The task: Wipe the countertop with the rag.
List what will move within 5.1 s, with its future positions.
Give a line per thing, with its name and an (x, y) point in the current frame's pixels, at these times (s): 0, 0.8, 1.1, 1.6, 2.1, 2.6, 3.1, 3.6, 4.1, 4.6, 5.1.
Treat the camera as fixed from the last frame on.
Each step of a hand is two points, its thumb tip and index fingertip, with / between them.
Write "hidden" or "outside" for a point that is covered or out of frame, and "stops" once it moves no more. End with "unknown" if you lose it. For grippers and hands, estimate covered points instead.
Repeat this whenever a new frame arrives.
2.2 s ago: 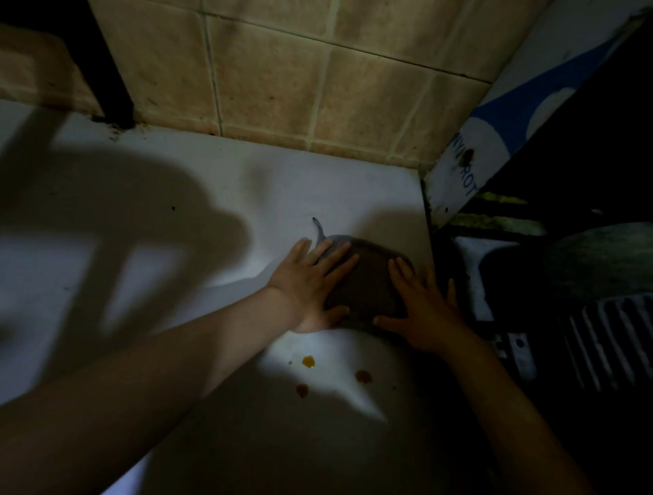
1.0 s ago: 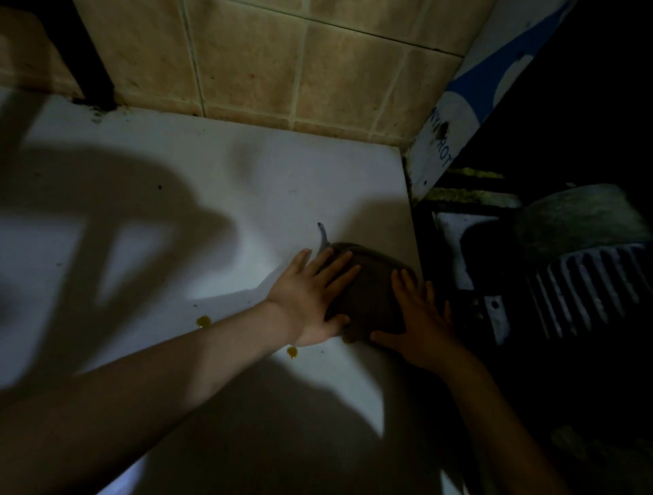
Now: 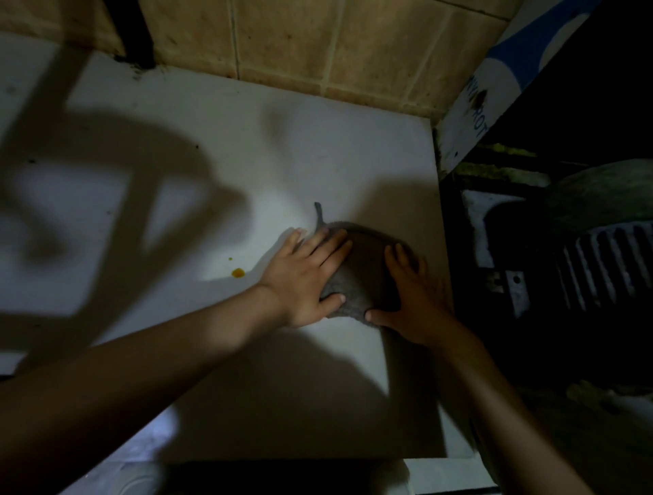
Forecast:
gray folded rag: (359, 272) (278, 252) (260, 255) (250, 243) (245, 226) (192, 229) (177, 254) (182, 256) (197, 292) (238, 303) (299, 289)
left hand: (347, 295)/(351, 233) (263, 276)/(257, 218) (242, 281)/(236, 220) (229, 259)/(223, 203) (233, 242)/(228, 188) (183, 250)/(169, 197) (163, 282)/(149, 222) (171, 287)/(151, 224) (187, 327)/(173, 270) (223, 337)/(212, 285) (293, 321)/(288, 261)
right hand: (363, 309)/(388, 239) (286, 287)/(300, 211) (278, 283)/(285, 214) (263, 270)/(268, 197) (256, 258)/(261, 182) (209, 266)/(205, 184) (198, 293)/(190, 212) (201, 284)/(191, 210) (212, 325)/(205, 245) (252, 338)/(254, 255) (315, 322)/(323, 244)

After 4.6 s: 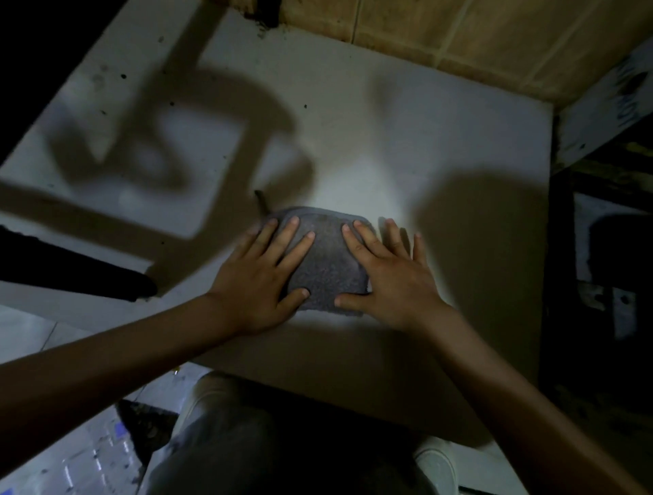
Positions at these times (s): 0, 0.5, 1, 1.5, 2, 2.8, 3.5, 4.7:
gray folded rag: (322, 259) (382, 259) (434, 273) (460, 302) (446, 327) (363, 316) (311, 302) (332, 268)
left hand: (306, 287)/(300, 239) (373, 287)/(374, 230) (425, 298)/(434, 238) (448, 331)/(451, 274) (432, 361)/(436, 299) (343, 355)/(346, 291) (290, 321)/(282, 274) (310, 286)/(318, 237)
right hand: (332, 294)/(346, 217) (391, 293)/(413, 219) (439, 310)/(468, 236) (463, 341)/(499, 268) (451, 369)/(485, 290) (368, 359)/(397, 271) (331, 329)/(352, 274) (342, 286)/(350, 234)

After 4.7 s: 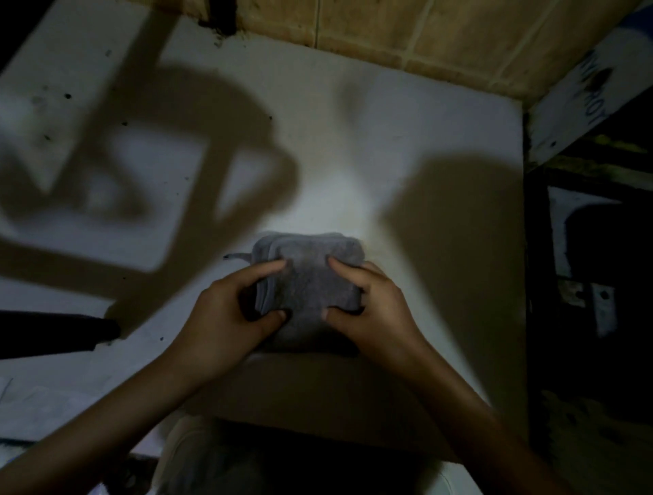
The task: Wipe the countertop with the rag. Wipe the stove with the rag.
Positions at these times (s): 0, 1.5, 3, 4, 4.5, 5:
gray folded rag: (308, 291) (396, 264) hidden hidden hidden hidden
left hand: (286, 312)/(290, 260) (367, 278)/(345, 204) unknown
right hand: (320, 309)/(325, 253) (421, 316)/(438, 211) unknown

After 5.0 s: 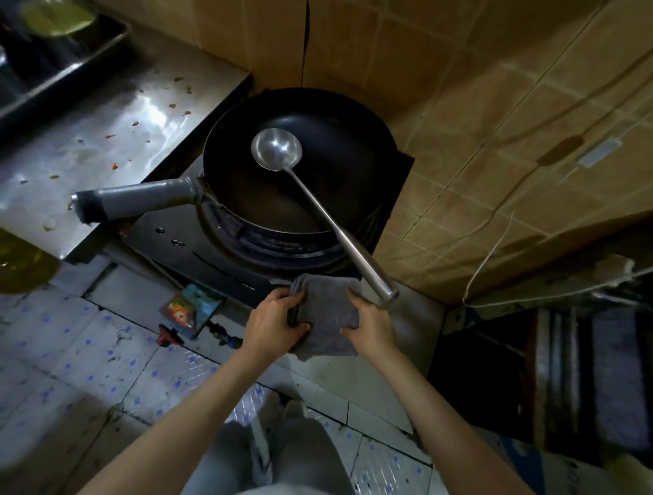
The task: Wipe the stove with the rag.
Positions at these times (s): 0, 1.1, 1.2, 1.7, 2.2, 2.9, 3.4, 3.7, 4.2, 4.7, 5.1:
gray folded rag: (325, 315) (284, 310) (281, 309) (240, 300) (186, 276) (156, 241) (140, 223) (116, 207) (75, 205) (60, 205) (49, 205)
left hand: (309, 321)/(303, 286) (262, 321)/(258, 285) (258, 319)/(255, 283) (213, 307)/(217, 270) (158, 287)/(163, 250) (126, 248)/(133, 216) (107, 226)/(122, 198) (83, 207)/(100, 182) (46, 208)/(61, 175) (26, 210)/(68, 181) (19, 212)/(42, 180)
right hand: (341, 321)/(347, 281) (290, 356)/(294, 287) (288, 353)/(291, 287) (241, 341)/(256, 278) (199, 309)/(207, 255) (152, 272)/(179, 231) (127, 257)/(166, 207) (99, 235)/(145, 195) (67, 222)/(103, 187) (65, 225)/(94, 185) (52, 226)/(78, 186)

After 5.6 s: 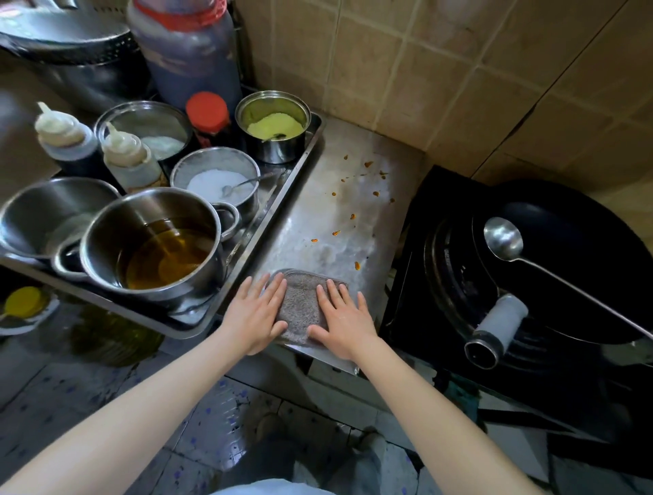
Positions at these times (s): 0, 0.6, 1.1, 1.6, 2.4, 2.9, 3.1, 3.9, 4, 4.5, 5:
gray folded rag: (302, 306) (302, 303) (298, 287) (302, 263) (348, 283) (346, 280) (345, 274) (355, 252) (356, 249) (362, 235) (361, 229)
left hand: (291, 315)/(286, 273) (297, 316)/(287, 275) (290, 301)/(280, 261) (298, 280)/(287, 241) (336, 295)/(341, 257) (335, 292)/(343, 256) (334, 285)/(344, 250) (344, 261)/(352, 228) (345, 257)/(353, 224) (353, 243)/(359, 210) (354, 238)/(356, 206)
right hand: (307, 324)/(319, 281) (309, 327)/(317, 276) (304, 307)/(309, 258) (310, 279)/(315, 234) (347, 304)/(370, 264) (346, 301)/(370, 264) (347, 295)/(370, 257) (354, 275)/(376, 237) (355, 271)/(377, 234) (361, 258)/(383, 220) (362, 251)/(381, 213)

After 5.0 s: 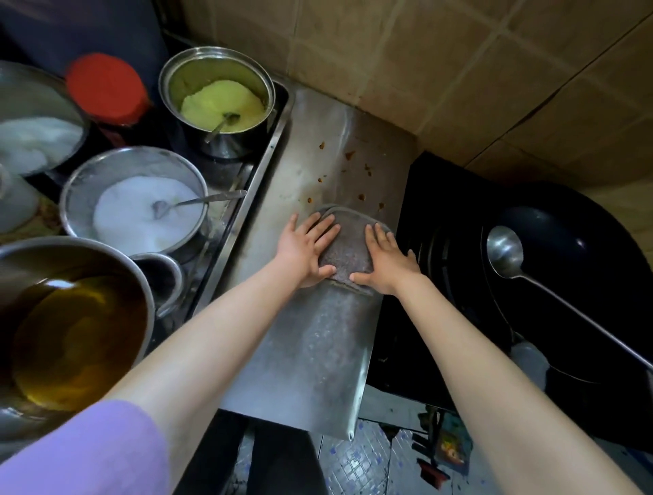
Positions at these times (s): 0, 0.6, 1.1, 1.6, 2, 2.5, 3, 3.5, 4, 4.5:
gray folded rag: (347, 248) (309, 257) (306, 232) (315, 214) (325, 198) (329, 181) (338, 162) (349, 143) (372, 144) (384, 161)
left hand: (339, 262)/(340, 218) (303, 272)/(290, 225) (302, 245)/(284, 201) (310, 225)/(295, 183) (318, 210)/(307, 168) (325, 190)/(312, 150) (331, 170)/(322, 132) (344, 151)/(338, 115) (364, 150)/(363, 115) (376, 166)/(380, 133)
right hand: (348, 276)/(369, 223) (317, 284)/(326, 222) (318, 257)/(323, 196) (324, 238)/(332, 180) (332, 222)/(340, 168) (336, 203)/(344, 152) (341, 182)/(352, 135) (353, 163)/(366, 121) (372, 162)/(390, 124) (384, 178)/(405, 142)

